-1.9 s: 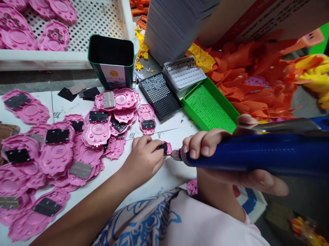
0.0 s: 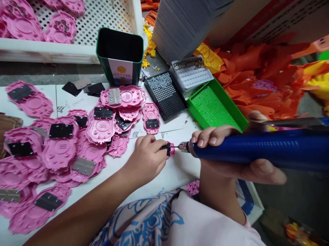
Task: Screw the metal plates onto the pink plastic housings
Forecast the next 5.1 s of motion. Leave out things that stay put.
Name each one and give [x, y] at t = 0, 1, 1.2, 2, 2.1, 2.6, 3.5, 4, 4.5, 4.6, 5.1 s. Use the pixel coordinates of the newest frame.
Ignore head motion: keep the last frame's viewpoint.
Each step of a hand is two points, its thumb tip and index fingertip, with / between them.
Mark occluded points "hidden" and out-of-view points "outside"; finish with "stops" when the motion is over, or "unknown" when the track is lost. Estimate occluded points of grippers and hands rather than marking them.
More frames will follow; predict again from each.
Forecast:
blue electric screwdriver: [260, 148] [323, 115] outside outside outside outside outside outside [260, 139] [253, 136] [241, 142]
pink plastic housing with black plate: [167, 150] [167, 151] [164, 161] [165, 160] stops
left hand: [167, 155]/[166, 157] [168, 158]/[166, 157] [165, 156]/[169, 152] [164, 156]/[166, 149] [164, 156]/[165, 149] stops
right hand: [265, 164]/[248, 148] [281, 130]/[257, 114] [264, 52]/[248, 59] [223, 44]/[209, 59] [228, 43]/[213, 57] [262, 60]/[264, 37] [226, 40]/[211, 60] [261, 42]/[237, 55] [263, 165]/[255, 132] [256, 162]/[249, 130] [251, 170]/[243, 117]

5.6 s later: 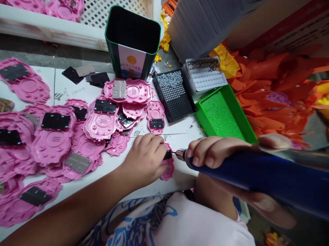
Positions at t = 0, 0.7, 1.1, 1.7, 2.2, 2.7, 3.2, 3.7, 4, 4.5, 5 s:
blue electric screwdriver: [260, 174] [286, 171] hidden outside hidden outside [307, 169] [323, 179] hidden outside outside
pink plastic housing with black plate: [167, 163] [166, 162] [166, 158] [165, 156] stops
left hand: [169, 163]/[165, 152] [169, 178]/[167, 146] [168, 175]/[168, 144] [168, 174]/[167, 143] [168, 171]/[165, 142] [167, 170]/[163, 142] [168, 170]/[164, 142] [169, 170]/[165, 142] [168, 169]/[165, 142] [168, 172]/[164, 143] [167, 173]/[164, 142]
right hand: [274, 203]/[277, 139] [274, 207]/[281, 138] [295, 47]/[273, 57] [251, 48]/[240, 58] [314, 44]/[282, 54] [286, 178]/[275, 165] [268, 181]/[258, 165] [261, 186]/[252, 161] [307, 85]/[296, 82] [255, 46]/[231, 66] [268, 47]/[241, 59]

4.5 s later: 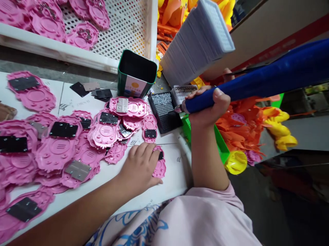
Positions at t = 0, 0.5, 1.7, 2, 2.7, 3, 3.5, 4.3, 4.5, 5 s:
blue electric screwdriver: [256, 82] [265, 84] [257, 178] [253, 174] [243, 179] [252, 175] [252, 175] [248, 175] [245, 174] [235, 194]
left hand: [161, 180]/[158, 152] [160, 181]/[158, 151] [158, 160]/[158, 164] [166, 176]/[161, 146] [161, 174]/[162, 147] [165, 172]/[161, 150] [158, 161]/[156, 164] [163, 170]/[161, 149] [163, 170]/[160, 150] [162, 171]/[159, 152]
right hand: [217, 89]/[205, 98] [223, 91]/[210, 94] [244, 194]/[240, 181] [235, 186]/[225, 169] [216, 188]/[204, 170] [234, 189]/[232, 168] [244, 194]/[238, 166] [227, 185]/[223, 168] [224, 185]/[218, 166] [202, 201]/[207, 162]

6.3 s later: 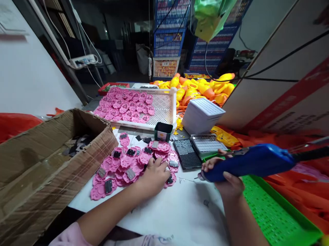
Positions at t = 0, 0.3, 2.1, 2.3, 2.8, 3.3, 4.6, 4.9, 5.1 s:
blue electric screwdriver: [247, 164] [249, 165] [255, 167] [252, 163] [252, 163] [252, 161] hidden [259, 162] [265, 161]
pink plastic housing: hidden hidden hidden [155, 82] [180, 171] [173, 200] stops
left hand: [163, 179]/[168, 177] [155, 147]/[157, 147] unknown
right hand: [224, 171]/[220, 158] [228, 173]/[221, 157] [222, 168]/[217, 155] [225, 165]/[222, 154] [225, 168]/[226, 154] [223, 167]/[226, 155] unknown

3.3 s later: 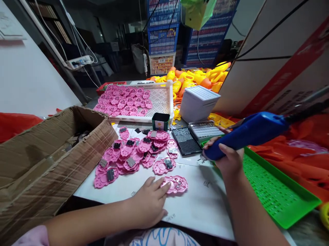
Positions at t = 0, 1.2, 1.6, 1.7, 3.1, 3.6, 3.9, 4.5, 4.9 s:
blue electric screwdriver: [244, 135] hidden [251, 133] [256, 132] [257, 129] [253, 130] [253, 131] [246, 117] [223, 104]
black metal plate: hidden hidden hidden hidden [167, 148] [181, 180] [182, 181] [177, 184] [176, 187]
left hand: [169, 213]/[166, 196] [141, 133]/[144, 133] [145, 132]/[147, 132] [143, 131]/[146, 132] [162, 153]/[167, 148] [179, 186]/[183, 187] [179, 187]/[182, 186] [174, 186]/[180, 187] [173, 190]/[181, 186]

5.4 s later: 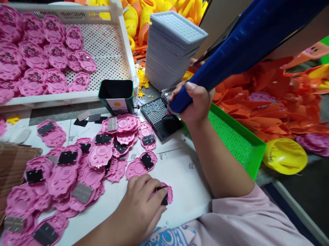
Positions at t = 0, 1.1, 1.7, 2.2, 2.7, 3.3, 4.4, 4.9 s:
blue electric screwdriver: [236, 51] [236, 145] [259, 172] [310, 189] hidden [225, 178] hidden [178, 196]
black metal plate: [163, 196] [162, 190] [160, 189] [157, 195] [155, 198] [160, 190] stops
left hand: [161, 200]/[168, 192] [162, 197]/[163, 193] [160, 195]/[159, 187] [161, 199]/[156, 196] [158, 195]/[153, 183] [163, 199]/[162, 195] [159, 197]/[162, 200] [159, 198]/[161, 200]
right hand: [184, 81]/[184, 89] [284, 130]/[233, 130] unknown

